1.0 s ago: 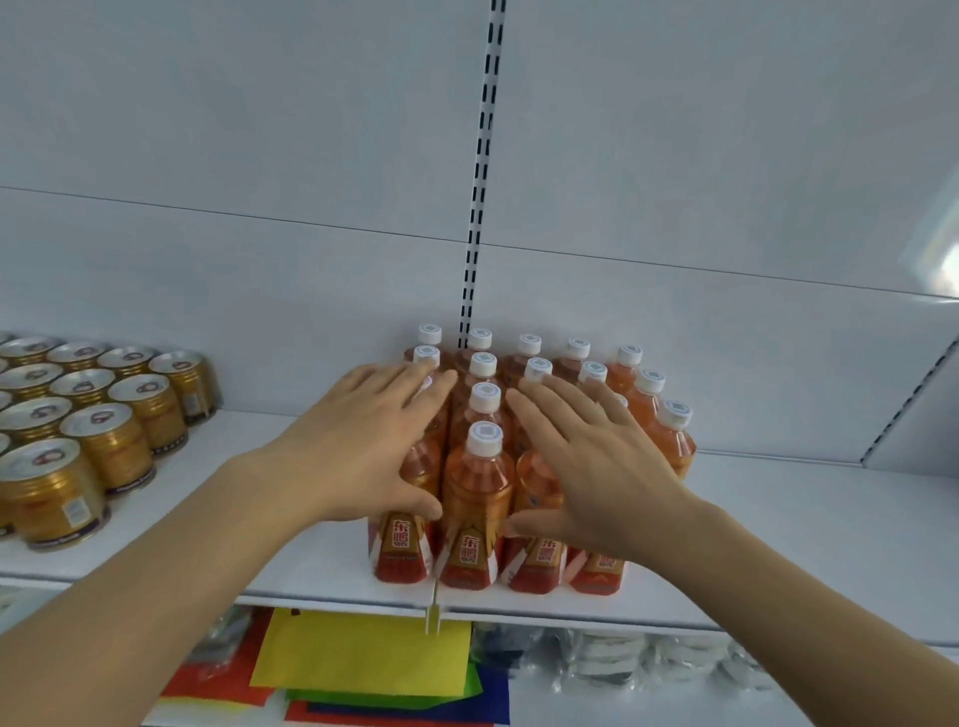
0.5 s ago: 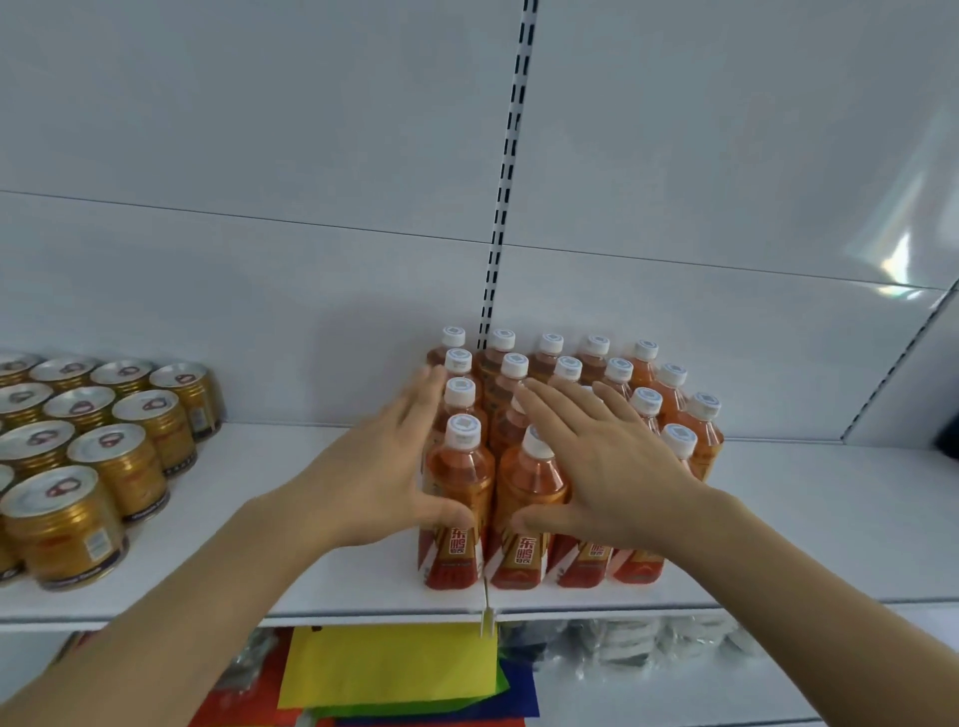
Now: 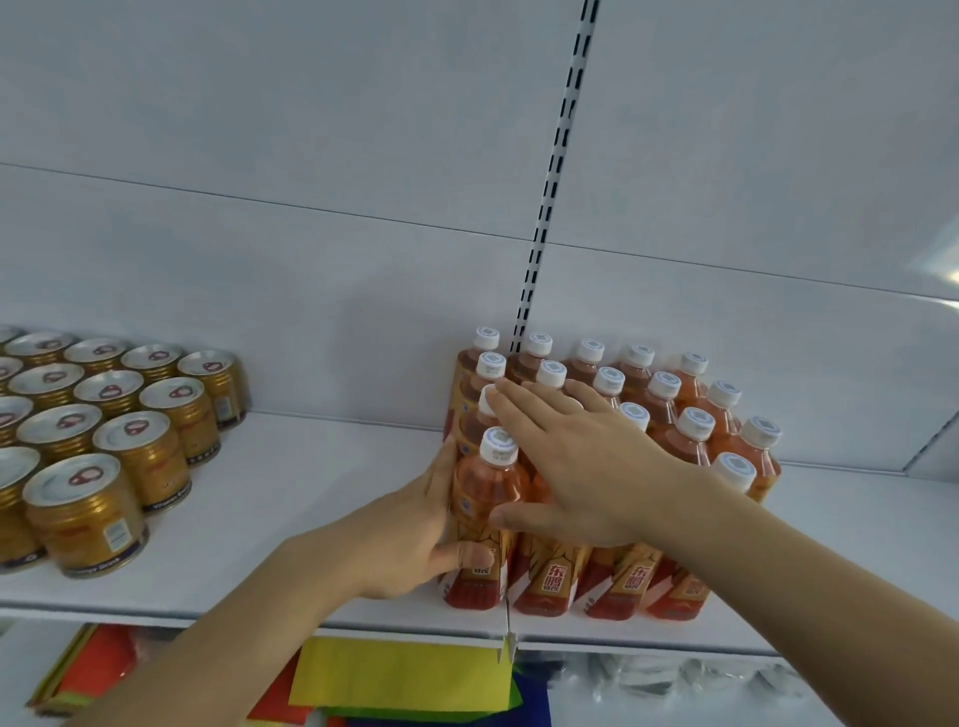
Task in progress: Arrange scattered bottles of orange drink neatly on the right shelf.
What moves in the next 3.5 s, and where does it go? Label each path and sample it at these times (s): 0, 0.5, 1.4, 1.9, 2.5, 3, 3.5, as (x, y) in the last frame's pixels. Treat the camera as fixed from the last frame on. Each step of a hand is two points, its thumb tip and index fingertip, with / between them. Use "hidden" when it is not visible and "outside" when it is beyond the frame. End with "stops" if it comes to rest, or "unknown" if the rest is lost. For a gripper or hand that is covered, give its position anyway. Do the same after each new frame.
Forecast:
left hand: (496, 554)/(463, 426) (454, 437)/(446, 407) (487, 424)/(465, 367) (475, 390)/(470, 347) (475, 388)/(466, 352) (463, 386)/(460, 360) (466, 386)/(460, 352)
right hand: (489, 513)/(488, 387) (494, 429)/(496, 366) (487, 438)/(484, 358) (491, 388)/(495, 333) (497, 382)/(494, 334) (493, 370)/(490, 329) (505, 374)/(495, 329)

